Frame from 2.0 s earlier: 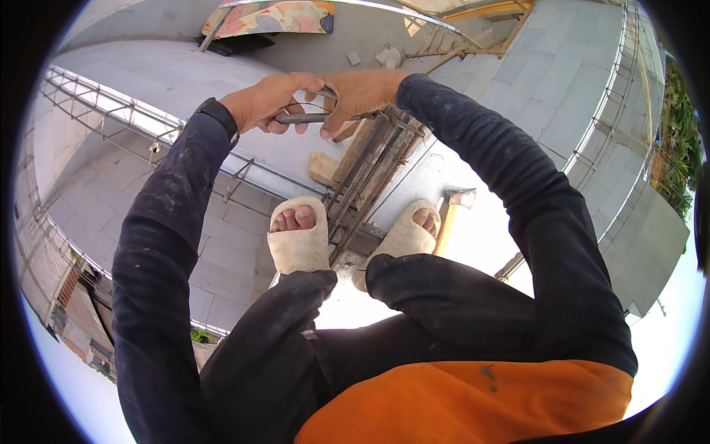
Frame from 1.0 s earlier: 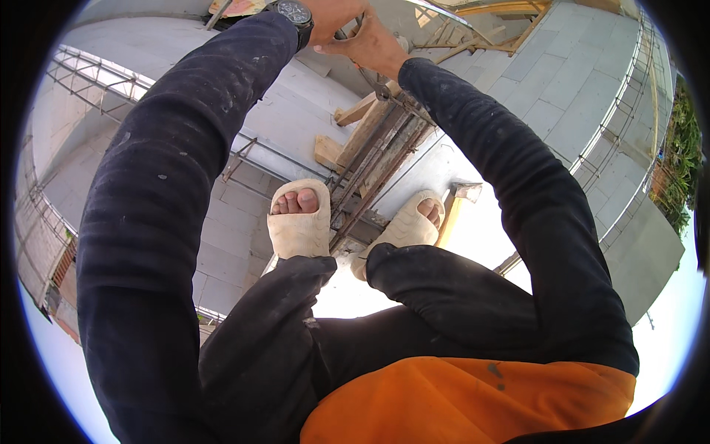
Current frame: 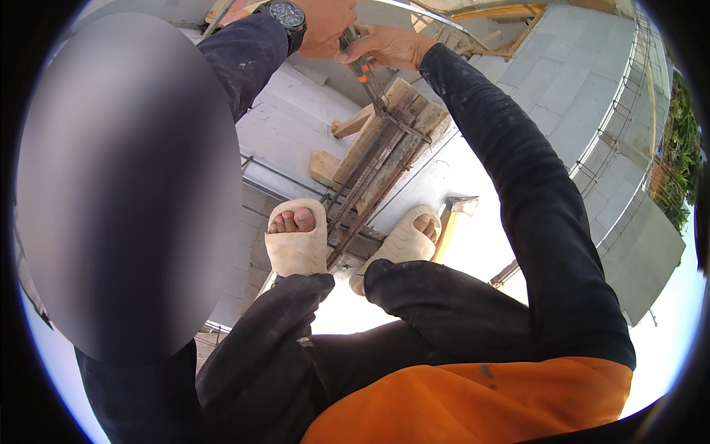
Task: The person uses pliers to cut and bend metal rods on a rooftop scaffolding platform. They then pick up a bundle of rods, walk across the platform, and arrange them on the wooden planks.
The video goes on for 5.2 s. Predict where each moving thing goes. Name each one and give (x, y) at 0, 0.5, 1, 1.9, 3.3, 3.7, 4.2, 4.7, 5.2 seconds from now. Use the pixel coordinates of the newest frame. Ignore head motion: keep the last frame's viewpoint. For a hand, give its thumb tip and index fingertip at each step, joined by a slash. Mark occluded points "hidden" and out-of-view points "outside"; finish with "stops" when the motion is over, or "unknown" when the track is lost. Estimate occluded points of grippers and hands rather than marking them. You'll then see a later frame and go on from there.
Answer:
metal pliers with orange-marked handles: (362, 69) (411, 112) (363, 96) (403, 114) (327, 57) (371, 69) (411, 85) (409, 71) (357, 67)
thin piece of tie wire: hidden hidden hidden (447, 209) hidden hidden (431, 28) (392, 11) outside
left hand: (342, 35)/(337, 19) (399, 115)/(368, 87) (393, 64)/(365, 66) (384, 128)/(404, 82) outside (402, 22)/(400, 21) (447, 85)/(438, 79) (438, 30)/(414, 25) (362, 20)/(347, 25)
right hand: (334, 60)/(331, 51) (382, 133)/(369, 84) (368, 111)/(355, 81) (384, 136)/(357, 110) (316, 82)/(332, 49) (374, 77)/(352, 65) (402, 101)/(388, 82) (383, 81)/(388, 54) (339, 69)/(339, 72)

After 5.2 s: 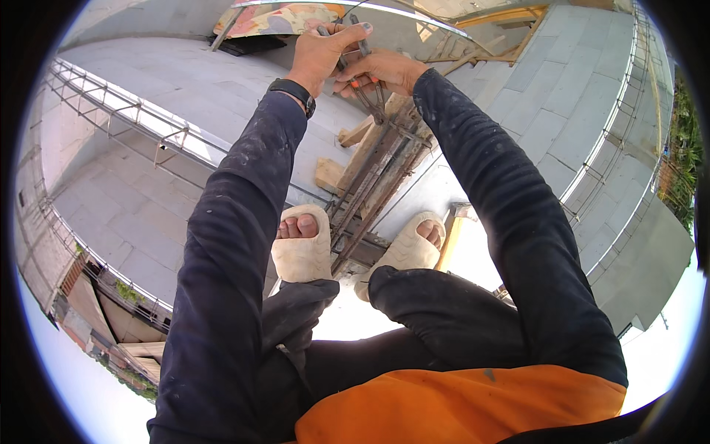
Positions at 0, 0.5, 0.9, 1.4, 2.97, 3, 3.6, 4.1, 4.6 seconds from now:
metal pliers with orange-marked handles: (357, 75) (359, 75) (353, 64) (358, 71) (338, 65) (339, 64) (368, 79) (361, 42) (362, 74)
thin piece of tie wire: (355, 9) hidden hidden hidden (316, 17) (326, 14) (323, 25) hidden hidden
left hand: (359, 28)/(346, 34) (362, 33)/(346, 33) (349, 26)/(330, 31) (350, 21)/(342, 26) (329, 25)/(321, 34) (333, 22)/(323, 32) (381, 44)/(374, 47) (377, 21)/(359, 25) (356, 14)/(353, 22)
right hand: (340, 78)/(340, 80) (342, 92)/(336, 78) (340, 72)/(345, 69) (335, 73)/(338, 75) (324, 84)/(334, 64) (323, 84)/(332, 67) (345, 89)/(342, 89) (339, 63)/(345, 53) (331, 77)/(338, 84)

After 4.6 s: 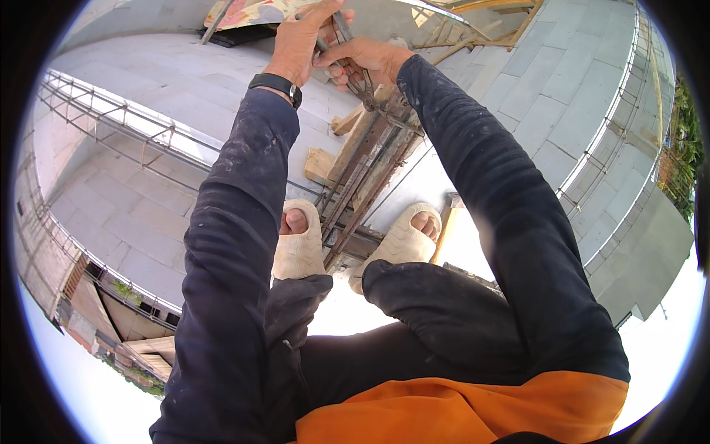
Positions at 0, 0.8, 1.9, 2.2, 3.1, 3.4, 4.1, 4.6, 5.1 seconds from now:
metal pliers with orange-marked handles: (348, 61) (338, 66) (331, 39) (336, 73) (401, 35) (577, 138) (422, 322) (395, 387) outside
thin piece of tie wire: hidden hidden (223, 49) (262, 28) hidden hidden hidden hidden hidden
left hand: outside/(337, 7) (329, 15)/(318, 19) (328, 15)/(318, 17) (319, 18)/(312, 29) outside (212, 47)/(223, 47) outside outside unknown
right hand: (316, 66)/(324, 72) (311, 65)/(315, 69) (311, 59)/(320, 42) (301, 73)/(311, 82) outside/(339, 4) (583, 125)/(543, 95) (419, 326)/(416, 326) (396, 389)/(388, 382) outside/(342, 438)

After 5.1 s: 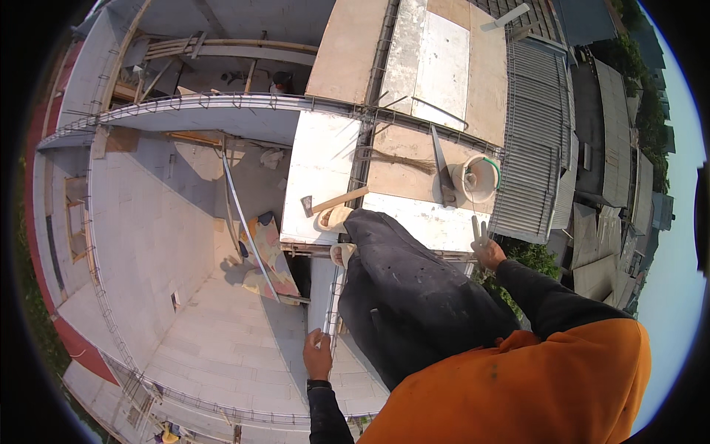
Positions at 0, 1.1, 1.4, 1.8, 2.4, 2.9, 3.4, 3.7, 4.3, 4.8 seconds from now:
metal pliers with orange-marked handles: (480, 242) (517, 116) (533, 110) (560, 114) (522, 7) outside outside outside outside outside
left hand: (327, 337)/(320, 331) (325, 144)/(309, 150) (339, 119)/(325, 131) (387, 79)/(383, 89) outside outside outside (342, 8)/(335, 14) (305, 24)/(302, 28) (298, 37)/(292, 40)
right hand: (472, 245)/(475, 247) (507, 118)/(505, 128) (525, 109)/(522, 123) (551, 116)/(551, 125) (515, 9)/(516, 21) outside outside outside (429, 11)/(434, 13) outside

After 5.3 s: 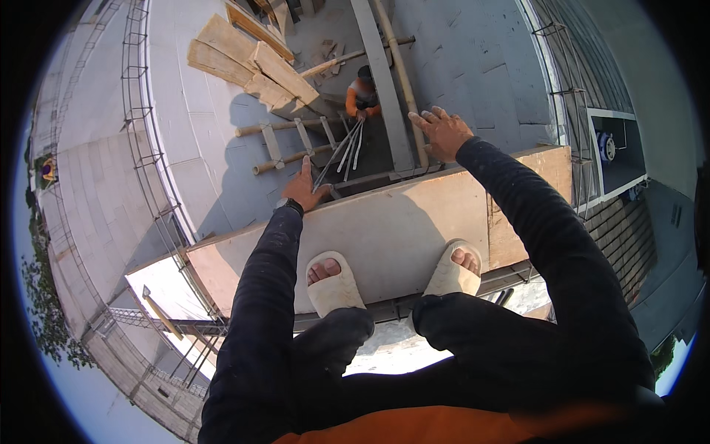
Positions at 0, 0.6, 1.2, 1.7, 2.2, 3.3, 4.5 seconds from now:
bundle of long steel rods: (346, 150) (383, 142) (372, 136) (362, 88) (256, 20) hidden hidden
left hand: (327, 186)/(307, 159) (389, 161)/(391, 141) (377, 145)/(372, 145) (377, 55)/(366, 76) unknown
right hand: (426, 149)/(413, 115) (394, 173)/(399, 138) (394, 162)/(393, 132) (357, 118)/(369, 76) (285, 34)/(333, 67) unknown

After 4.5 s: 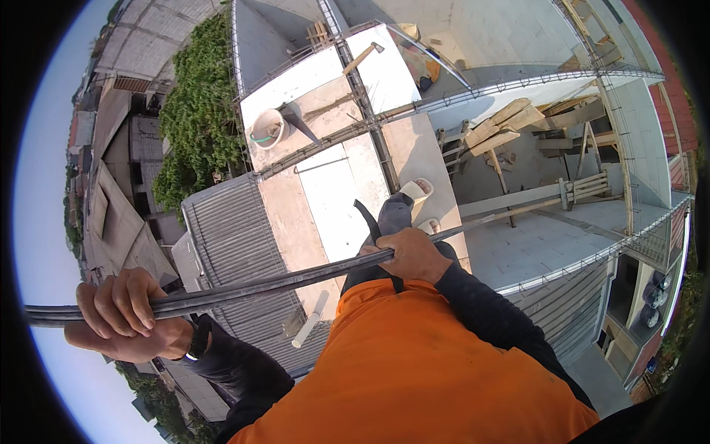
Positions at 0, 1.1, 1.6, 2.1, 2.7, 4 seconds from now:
bundle of long steel rods: (300, 280) (329, 245) (295, 228) (275, 207) (285, 199) (287, 220)
left hand: (69, 327)/(105, 327) (237, 265)/(248, 258) (227, 285)/(235, 276) (241, 318)/(245, 309) (309, 312)/(304, 303) (359, 354)/(354, 346)
right hand: (370, 253)/(390, 256) (459, 217)/(482, 204) (398, 150)/(411, 132) (319, 114)/(326, 93) (275, 105)/(273, 89) (268, 233)/(266, 223)

